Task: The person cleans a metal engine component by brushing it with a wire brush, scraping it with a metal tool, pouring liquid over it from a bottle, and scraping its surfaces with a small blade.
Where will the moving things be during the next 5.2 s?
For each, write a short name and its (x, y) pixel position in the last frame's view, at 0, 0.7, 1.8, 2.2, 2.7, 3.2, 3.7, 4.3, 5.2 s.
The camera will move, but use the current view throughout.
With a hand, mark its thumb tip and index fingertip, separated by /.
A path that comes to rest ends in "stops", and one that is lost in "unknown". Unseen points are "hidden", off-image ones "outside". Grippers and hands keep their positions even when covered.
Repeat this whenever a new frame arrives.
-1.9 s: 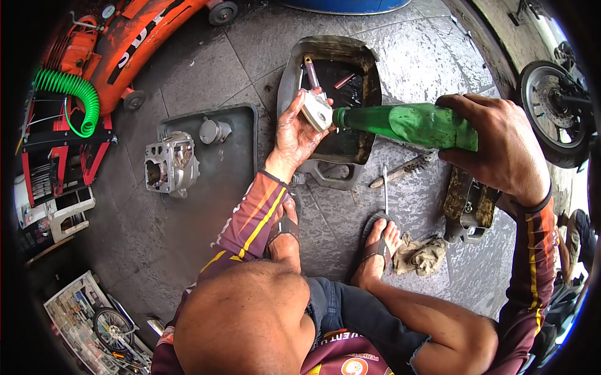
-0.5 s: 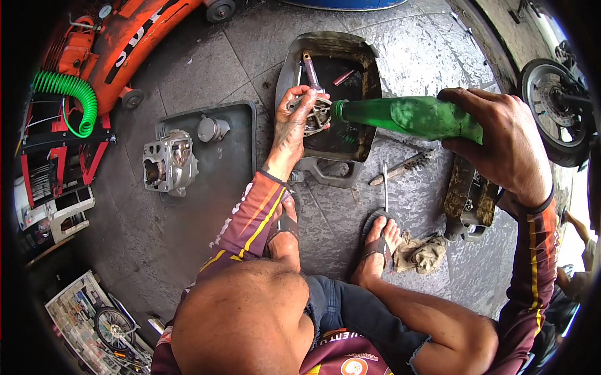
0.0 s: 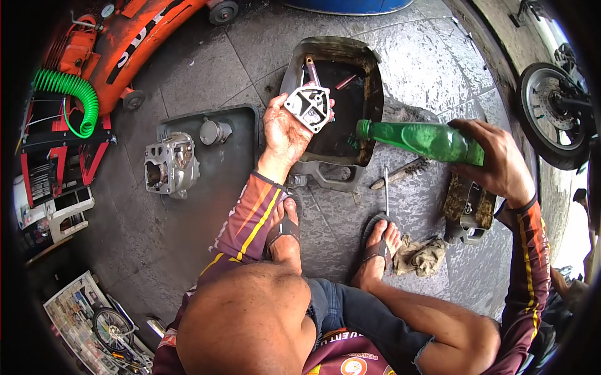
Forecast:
silver triangular engine cover: (309, 108) (313, 101) (305, 112) (310, 110) (300, 108) (297, 112) stops
green plastic bottle: (424, 141) (454, 126) (429, 77) stops
small flat scraper blade: hidden hidden hidden hidden hidden hidden (330, 125) (307, 139) (314, 141)
left hand: (282, 92)/(315, 82) (303, 93)/(317, 82) (278, 93)/(310, 85) (283, 93)/(311, 85) (276, 97)/(299, 79) (264, 94)/(288, 83) (260, 92)/(293, 83) stops
right hand: (459, 167)/(457, 125) (432, 143)/(449, 116) (440, 124)/(439, 119) (365, 197)/(374, 185) (351, 198)/(363, 189) (412, 191)/(411, 186) (328, 133)/(327, 142) (309, 144)/(311, 149) (316, 148)/(320, 152)

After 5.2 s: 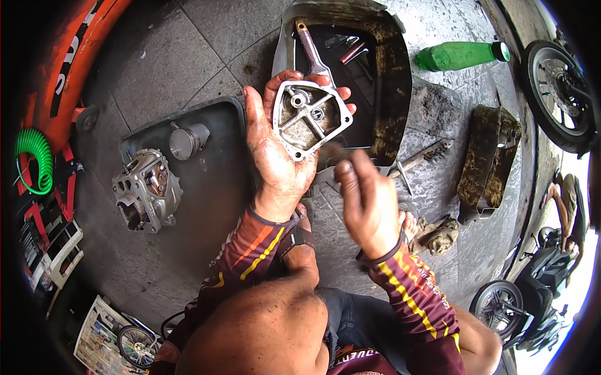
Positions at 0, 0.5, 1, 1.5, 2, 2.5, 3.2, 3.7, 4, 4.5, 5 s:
silver triangular engine cover: (309, 118) (309, 119) (317, 123) (332, 130) (321, 118) (310, 110) (313, 116) (313, 116) (313, 117) (309, 116) (305, 120)
small flat scraper blade: (336, 154) (351, 141) (347, 138) (350, 140) (375, 120) (403, 122) (338, 126) (320, 130) (331, 134) (336, 143) (343, 138)
left hand: (243, 91)/(296, 72) (242, 94)/(296, 76) (249, 95)/(306, 76) (286, 98)/(332, 86) (290, 96)/(329, 75) (271, 96)/(304, 64) (272, 95)/(304, 98) (277, 98)/(304, 100) (274, 96)/(305, 97) (266, 94)/(298, 80) (260, 99)/(290, 72)
right hand: (341, 165)/(345, 168) (349, 157)/(351, 160) (349, 149)/(346, 162) (354, 150)/(350, 166) (367, 133)/(365, 138) (378, 131)/(374, 136) (343, 136)/(337, 144) (332, 139)/(330, 141) (338, 146)/(337, 151) (338, 153)/(340, 163) (345, 151)/(345, 164)

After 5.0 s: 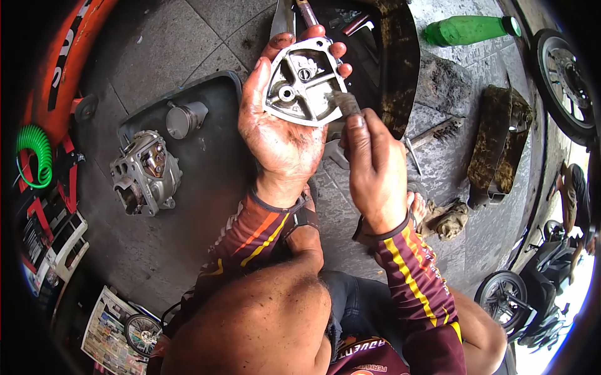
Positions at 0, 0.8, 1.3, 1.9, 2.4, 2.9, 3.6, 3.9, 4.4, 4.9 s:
silver triangular engine cover: (304, 83) (297, 78) (287, 74) (300, 81) (298, 81) (298, 83) (304, 86) stops
small flat scraper blade: (347, 106) (383, 101) (389, 95) (340, 111) (328, 120) (345, 107) (347, 111) (327, 122) (321, 127) (331, 124)
left hand: (254, 62)/(287, 33) (236, 64)/(272, 20) (226, 60)/(265, 23) (223, 57)/(278, 19) (224, 57)/(279, 23) (223, 59)/(276, 24) (232, 60)/(283, 27) (236, 59)/(284, 29) (237, 62)/(275, 30) (234, 62)/(268, 33)
right hand: (349, 119)/(350, 134) (382, 113)/(374, 103) (395, 128)/(400, 96) (348, 125)/(351, 125) (338, 132)/(341, 134) (344, 125)/(348, 125) (349, 130)/(350, 130) (333, 136)/(336, 137) (328, 143)/(333, 142) (333, 142)/(338, 145)

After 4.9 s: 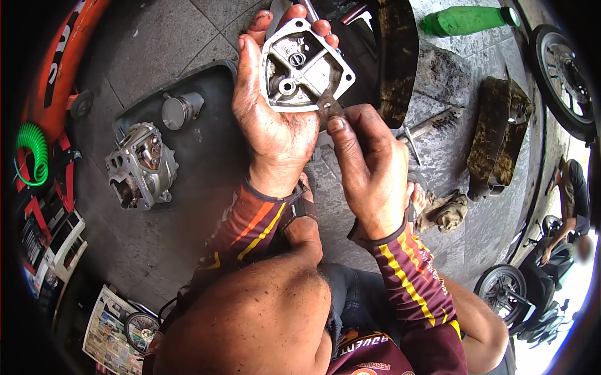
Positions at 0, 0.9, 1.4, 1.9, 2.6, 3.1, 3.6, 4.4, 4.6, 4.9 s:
silver triangular engine cover: (304, 67) (303, 70) (304, 69) (304, 69) (320, 75) (306, 72) (314, 72) (328, 74) (327, 82) (326, 73)
small flat scraper blade: (330, 108) (356, 93) (359, 93) (342, 105) (376, 53) (330, 108) (325, 111) (325, 113) (319, 123) (328, 114)
left hand: (230, 45)/(265, 17) (240, 39)/(274, 18) (244, 37)/(279, 17) (241, 39)/(277, 16) (259, 32)/(331, 16) (222, 47)/(290, 16) (230, 40)/(307, 21) (258, 28)/(345, 34) (260, 31)/(345, 39) (254, 26)/(344, 31)
right hand: (331, 126)/(337, 130) (361, 108)/(365, 113) (364, 107)/(367, 114) (349, 118)/(352, 124) (379, 71)/(375, 78) (335, 124)/(336, 123) (335, 127)/(340, 124) (335, 127)/(343, 121) (334, 135)/(340, 130) (342, 126)/(344, 123)

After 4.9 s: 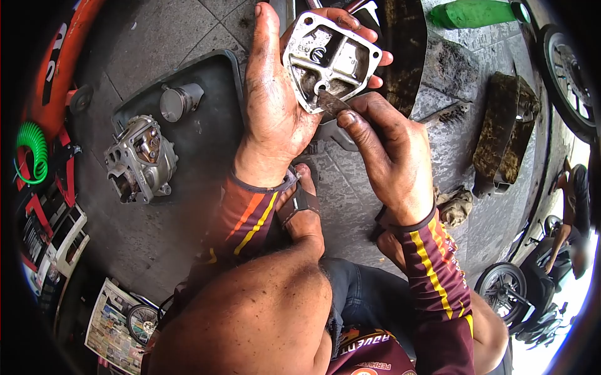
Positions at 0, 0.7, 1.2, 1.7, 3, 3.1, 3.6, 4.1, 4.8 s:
silver triangular engine cover: (329, 61) (318, 59) (301, 58) (313, 55) (328, 63) (327, 64) (330, 64) (316, 60) (294, 64)
small flat scraper blade: (332, 104) (334, 102) (312, 109) (327, 103) (325, 105) (322, 106) (323, 104) (348, 98) (318, 113)
left hand: (251, 12)/(348, 16) (227, 19)/(327, 7) (204, 34)/(289, 5) (222, 19)/(320, 3) (243, 18)/(345, 17) (241, 18)/(343, 19) (245, 17)/(344, 18) (228, 22)/(333, 11) (167, 81)/(280, 13)
right hand: (346, 117)/(348, 115) (341, 120)/(338, 121) (323, 127)/(321, 126) (337, 123)/(339, 104) (340, 119)/(345, 108) (337, 122)/(341, 110) (339, 119)/(343, 107) (356, 108)/(351, 108) (334, 131)/(345, 113)

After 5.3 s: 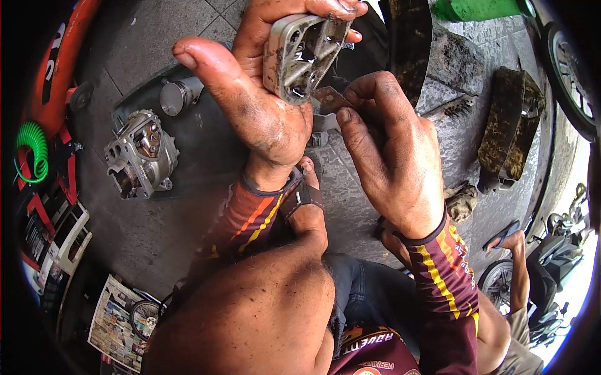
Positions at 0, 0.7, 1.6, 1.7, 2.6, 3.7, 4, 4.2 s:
silver triangular engine cover: (304, 56) (303, 54) (304, 53) (300, 52) (285, 45) (305, 32) stops
small flat scraper blade: (331, 101) (324, 105) (325, 108) (335, 98) (316, 94) (338, 73) (335, 77) (325, 86)
left hand: (173, 68)/(292, 6) (174, 64)/(291, 7) (172, 53)/(284, 6) (170, 51)/(278, 4) (214, 29)/outside (232, 17)/outside (233, 18)/outside (232, 19)/outside
right hand: (347, 113)/(354, 101) (346, 120)/(352, 107) (351, 121)/(354, 106) (354, 114)/(359, 98) (336, 108)/(341, 103) (351, 90)/(360, 85) (352, 94)/(360, 88) (339, 100)/(350, 92)

